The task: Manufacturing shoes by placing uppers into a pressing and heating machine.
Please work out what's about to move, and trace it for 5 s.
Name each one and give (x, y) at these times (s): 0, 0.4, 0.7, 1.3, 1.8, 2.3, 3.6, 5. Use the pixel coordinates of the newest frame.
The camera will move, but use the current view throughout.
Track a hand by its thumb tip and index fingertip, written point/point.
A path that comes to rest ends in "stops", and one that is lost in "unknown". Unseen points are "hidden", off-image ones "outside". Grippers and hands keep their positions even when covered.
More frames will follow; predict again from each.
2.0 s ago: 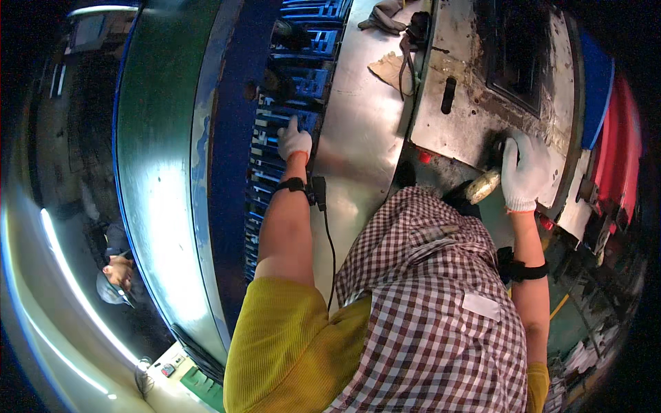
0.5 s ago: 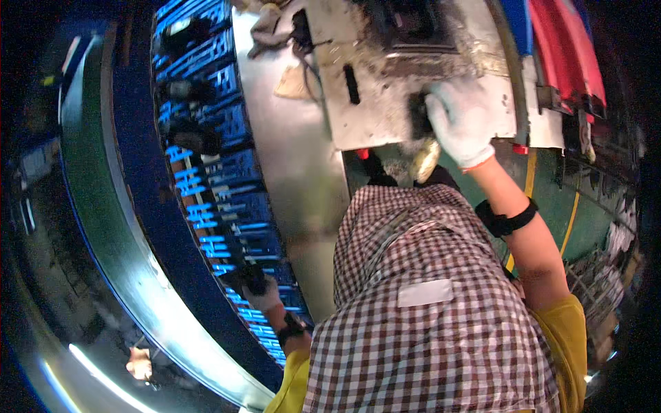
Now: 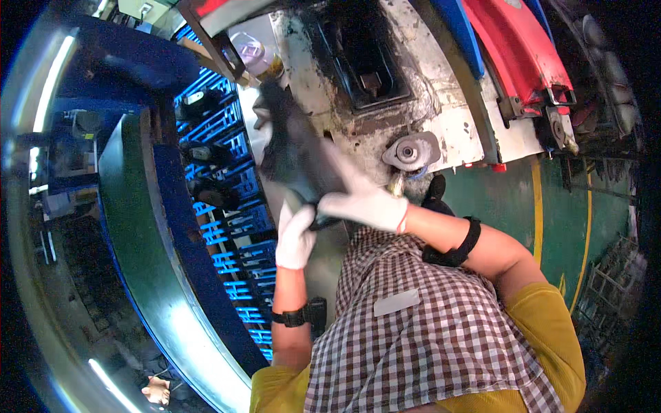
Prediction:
red press lid with dark oval badge: (222, 8) (222, 8) outside (354, 38) (356, 46) (400, 78) stops
metal latch with brass-colored handle: (408, 160) (408, 160) (408, 160) (408, 160) (403, 173) (419, 148) stops
metal latch with brass-colored handle: (559, 126) (559, 126) (559, 126) (559, 126) (559, 126) (551, 131) (551, 142) (551, 142)
black leather shoe: (294, 150) (361, 38) (350, 40) hidden hidden hidden hidden hidden
black leather shoe: hidden hidden hidden hidden hidden hidden (545, 53) (223, 220)
left hand: (302, 210)/(290, 178) (223, 39)/(115, 31) unknown
right hand: (325, 200)/(330, 142) (352, 77)/(364, 39) (349, 87)/(362, 46) (406, 198)/(400, 193) (404, 186)/(390, 195) (564, 133)/(567, 130) (551, 59)/(537, 56) (441, 172)/(415, 164)

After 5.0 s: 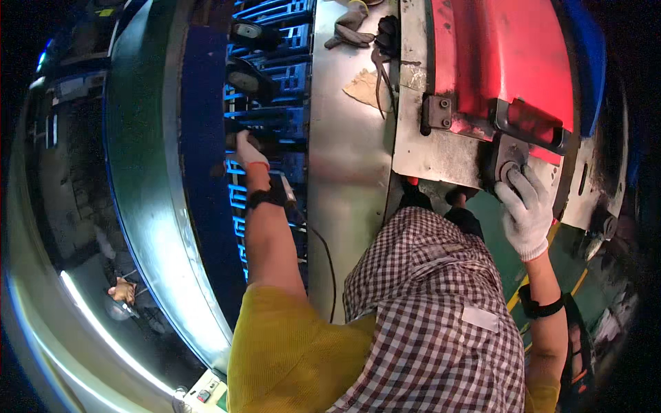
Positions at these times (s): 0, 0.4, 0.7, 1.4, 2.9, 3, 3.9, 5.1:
black leather shoe: (256, 140) (263, 121) (284, 100) stops
left hand: (258, 134)/(253, 137) (273, 120)/(253, 132) (366, 167)/(344, 147) (378, 161)/(362, 144) (368, 191)/(349, 151) (368, 191)/(350, 150) (376, 200)/(358, 165) (420, 132)/(407, 101)
right hand: (515, 202)/(502, 184) (524, 205)/(515, 186) (521, 204)/(517, 185) (511, 194)/(506, 181) (508, 176)/(521, 142) (508, 177)/(521, 142) (515, 178)/(526, 146) (518, 176)/(533, 155)

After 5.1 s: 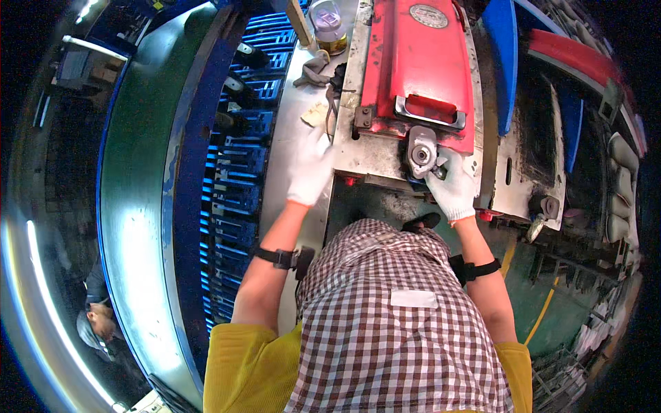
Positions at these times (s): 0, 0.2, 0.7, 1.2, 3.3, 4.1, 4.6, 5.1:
red press lid with silver oval badge: (578, 62) (578, 62) (578, 62) (578, 62) (578, 62) (578, 65) (565, 84) (505, 101)
metal latch with brass-colored handle: (544, 212) (544, 212) (544, 212) (544, 212) (544, 212) (544, 212) (544, 212) (490, 210)
black leather shoe: hidden hidden hidden (202, 277) (345, 157) (513, 101) (510, 126) hidden
left hand: (335, 151)/(324, 129) (426, 129)/(426, 109) (349, 162)/(346, 144) (200, 266)/(205, 275) (325, 233)/(337, 214) unknown
right hand: (430, 170)/(440, 149) (430, 172)/(441, 161) (431, 173)/(434, 162) (448, 181)/(452, 170) (368, 227)/(383, 167) (497, 117)/(513, 100) (530, 157)/(533, 147) (489, 229)/(471, 222)

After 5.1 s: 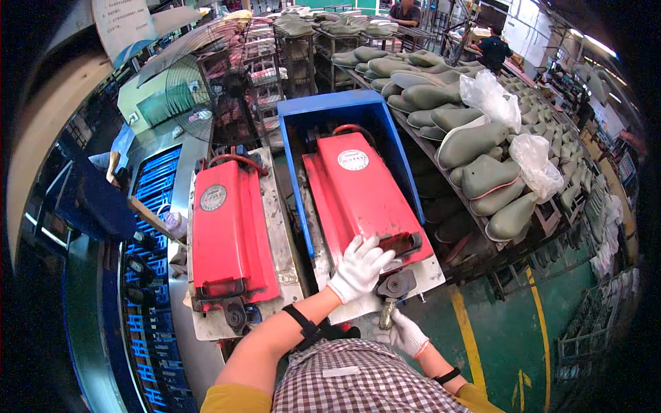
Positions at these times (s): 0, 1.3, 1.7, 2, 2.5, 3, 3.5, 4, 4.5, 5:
red press lid with dark oval badge: (225, 232) (225, 232) (225, 232) (213, 229) (181, 184) (175, 194) stops
metal latch with brass-colored handle: (238, 318) (245, 322) (246, 329) (237, 325) stops
metal latch with brass-colored handle: (393, 292) (401, 280) stops
black leather shoe: hidden hidden hidden hidden (210, 261) (201, 263) (122, 328) (129, 317) (123, 308) (123, 308)
left hand: (377, 268)/(391, 252) (251, 294)/(238, 293) (253, 293)/(241, 292) (238, 283)/(228, 279) (175, 239)/(154, 205) (182, 315)/(185, 301) (167, 337)/(169, 336) (149, 330)/(136, 329) (182, 355)/(169, 348) (194, 371)/(181, 361)
right hand: (396, 308)/(379, 312) (256, 328)/(263, 330) (228, 335)/(235, 355) (238, 341)/(249, 342) (221, 262)/(229, 229) (221, 270)/(226, 254) (225, 314)/(222, 293) (229, 310)/(227, 300) unknown

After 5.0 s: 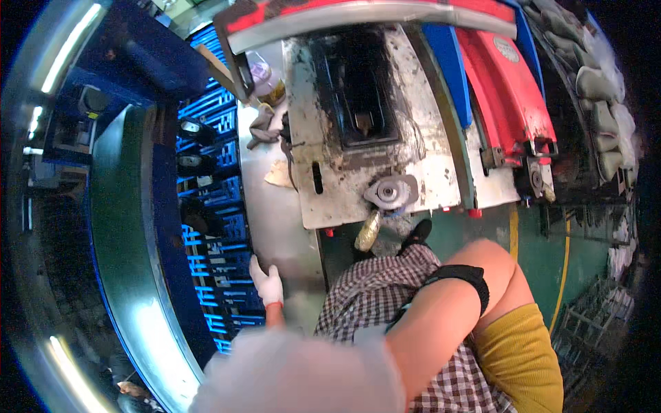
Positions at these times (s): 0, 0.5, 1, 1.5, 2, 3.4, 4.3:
left hand: (271, 268)/(253, 257) (272, 257)/(254, 246) (282, 261)/(262, 256) (276, 289)/(258, 293) (298, 317)/(285, 326) (334, 317)/(306, 328) (284, 325)/(272, 338)
right hand: (256, 395)/(251, 380) (358, 197)/(364, 197) (362, 194)/(371, 194) (365, 178)/(370, 175) (361, 176)/(364, 169) (358, 174)/(362, 160) (367, 174)/(370, 164)

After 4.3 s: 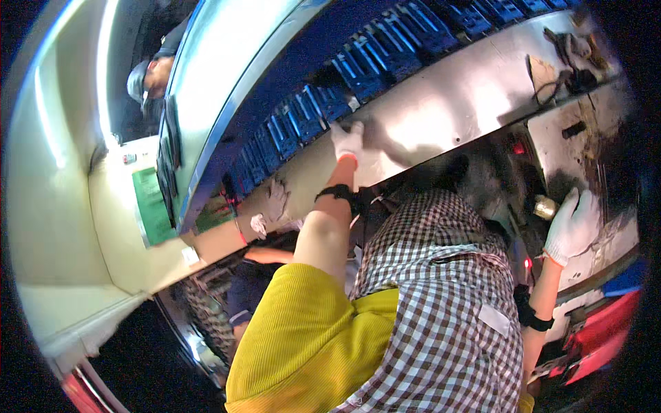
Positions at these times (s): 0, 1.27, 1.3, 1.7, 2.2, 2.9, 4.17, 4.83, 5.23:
black leather shoe: hidden hidden hidden hidden hidden hidden hidden (604, 317) (600, 337)
black leather shoe: hidden (453, 115) (476, 122) (613, 176) (618, 161) hidden hidden hidden hidden
left hand: (359, 123)/(334, 116) (423, 147)/(451, 146) (448, 154)/(475, 154) (598, 147)/(606, 96) unknown
right hand: (576, 189)/(582, 191) (548, 207)/(566, 181) (532, 206)/(557, 172) (605, 181)/(620, 175) (601, 145)/(619, 147) (526, 244)/(518, 229) (540, 350)/(539, 351) (602, 313)/(615, 323) (592, 360)/(596, 345)

